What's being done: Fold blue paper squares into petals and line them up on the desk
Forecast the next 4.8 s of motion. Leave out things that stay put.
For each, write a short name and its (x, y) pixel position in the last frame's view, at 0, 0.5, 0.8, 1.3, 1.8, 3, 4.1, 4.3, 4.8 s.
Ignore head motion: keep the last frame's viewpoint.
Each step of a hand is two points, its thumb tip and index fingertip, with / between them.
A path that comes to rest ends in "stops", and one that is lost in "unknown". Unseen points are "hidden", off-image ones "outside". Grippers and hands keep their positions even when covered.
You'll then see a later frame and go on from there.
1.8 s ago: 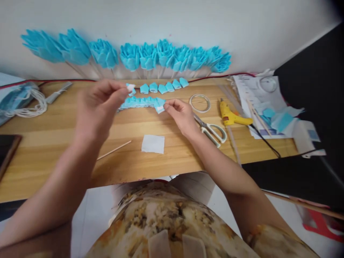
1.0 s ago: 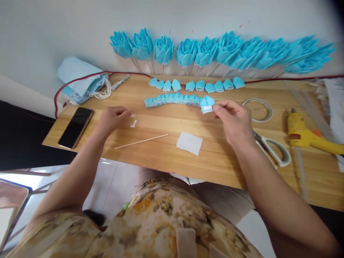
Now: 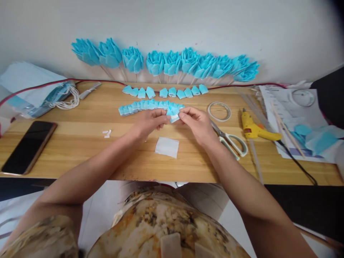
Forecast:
left hand: (171, 118)/(164, 123) (169, 118)/(161, 123) (170, 117)/(164, 120) (167, 119)/(164, 122) (165, 115)/(163, 113) (169, 118)/(167, 122) (170, 121)/(164, 125) (169, 116)/(167, 119) (167, 119)/(162, 122)
right hand: (179, 114)/(177, 115) (174, 119)/(176, 123) (175, 118)/(177, 123) (175, 118)/(174, 123) (175, 118)/(179, 122) (174, 122)/(175, 125) (172, 123)/(180, 127) (176, 119)/(183, 124) (178, 117)/(177, 120)

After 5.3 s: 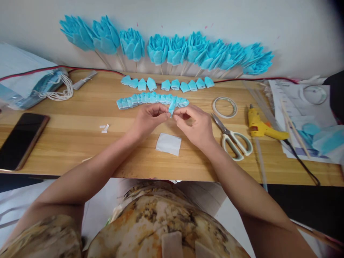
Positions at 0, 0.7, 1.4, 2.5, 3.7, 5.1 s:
folded blue paper petal: (172, 108) (172, 109) (172, 111) (176, 107) (175, 109) (204, 97)
left hand: (172, 115)/(168, 118) (172, 117)/(169, 119) (171, 116)/(169, 119) (166, 107)/(164, 107) (169, 116)/(170, 118) (90, 121)/(89, 110)
right hand: (176, 117)/(174, 119) (175, 116)/(175, 120) (176, 116)/(175, 120) (180, 113)/(183, 118) (176, 117)/(177, 121) (196, 107)/(196, 110)

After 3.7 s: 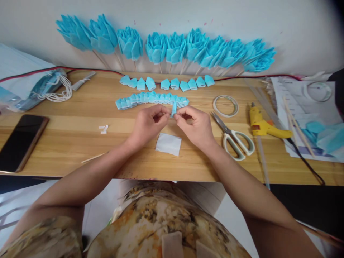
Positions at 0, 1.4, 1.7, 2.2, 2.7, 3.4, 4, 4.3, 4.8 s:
folded blue paper petal: (174, 109) (205, 95) (149, 107) (103, 98) (85, 96) (104, 96) (102, 96) (103, 96) (102, 92)
left hand: (169, 115)/(169, 118) (89, 122)/(88, 110) (102, 111)/(112, 110) (111, 92)/(113, 97) (92, 91)/(95, 95) (113, 93)/(115, 101) (114, 94)/(112, 103) (115, 95)/(114, 103) (114, 87)/(115, 97)
right hand: (176, 116)/(177, 121) (195, 106)/(196, 109) (159, 113)/(166, 122) (136, 106)/(137, 111) (121, 99)/(121, 102) (119, 98)/(120, 95) (120, 100)/(116, 93) (120, 100)/(116, 93) (119, 96)/(110, 84)

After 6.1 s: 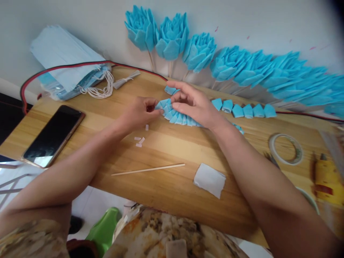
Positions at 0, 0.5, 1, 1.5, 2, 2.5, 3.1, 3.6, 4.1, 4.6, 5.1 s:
white and blue paper square: (210, 181) (210, 181) (210, 181) (210, 181) (210, 181) (210, 181) (210, 181) (210, 181) (210, 181) (210, 181) (243, 194)
wooden skewer: (148, 169) (148, 169) (148, 169) (148, 169) (148, 169) (148, 169) (148, 169) (148, 169) (148, 169) (154, 163) (192, 163)
row of overlapping blue petals: (189, 120) (188, 120) (183, 121) (196, 118) (196, 118) (196, 118) (196, 118) (201, 117) (208, 123) stops
left hand: (163, 111)/(157, 116) (166, 109)/(164, 110) (163, 111)/(159, 115) (161, 108)/(159, 111) (158, 102)/(157, 100) (150, 95)/(148, 100) (158, 95)/(156, 99) (166, 100)/(172, 99) (167, 96)/(168, 81) (156, 162)/(151, 157) (190, 163)/(183, 163)
right hand: (172, 104)/(165, 85) (174, 102)/(168, 84) (168, 107)/(163, 88) (181, 94)/(171, 78) (172, 100)/(163, 87) unknown

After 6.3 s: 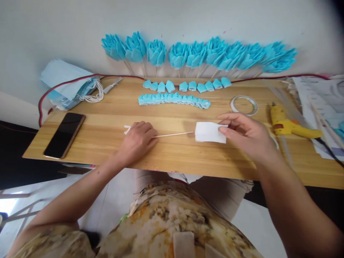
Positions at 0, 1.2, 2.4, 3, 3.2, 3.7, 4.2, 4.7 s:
white and blue paper square: (211, 133) (191, 119) (194, 111) (190, 116) (189, 115) (190, 116) (188, 112) (186, 113)
wooden skewer: (166, 135) (139, 131) stops
left hand: (155, 136)/(153, 138) (191, 113)/(187, 114) (187, 113)/(189, 110) (184, 113)/(185, 115) (182, 110)/(182, 114) (184, 107)/(182, 112) (192, 111)/(192, 124) (192, 116)/(186, 124)
right hand: (218, 129)/(217, 120) (199, 112)/(194, 102) (201, 111)/(195, 112) (196, 114)/(192, 117) (196, 115)/(190, 113) (198, 112)/(194, 115) (198, 113)/(189, 115) (196, 114)/(189, 118)

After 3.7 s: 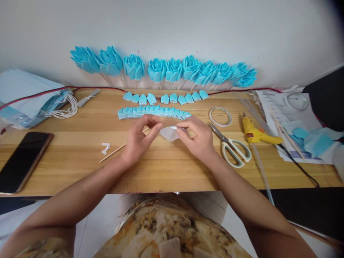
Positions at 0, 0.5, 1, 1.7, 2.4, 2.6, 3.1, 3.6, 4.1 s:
white and blue paper square: (169, 133) (167, 130) (166, 130) (173, 131) (166, 125) stops
left hand: (163, 125)/(162, 129) (170, 129)/(172, 141) (171, 134)/(166, 141) (166, 124)/(176, 126) (161, 124)/(165, 125) (162, 125)/(167, 126) (164, 124)/(168, 127) (165, 130)/(165, 129) (165, 131)/(165, 117)
right hand: (177, 128)/(174, 131) (177, 130)/(169, 132) (176, 130)/(169, 133) (176, 124)/(177, 126) (177, 129)/(175, 126) (176, 128)/(176, 127) (176, 127)/(179, 121) (176, 128)/(176, 117) (176, 131)/(172, 117)

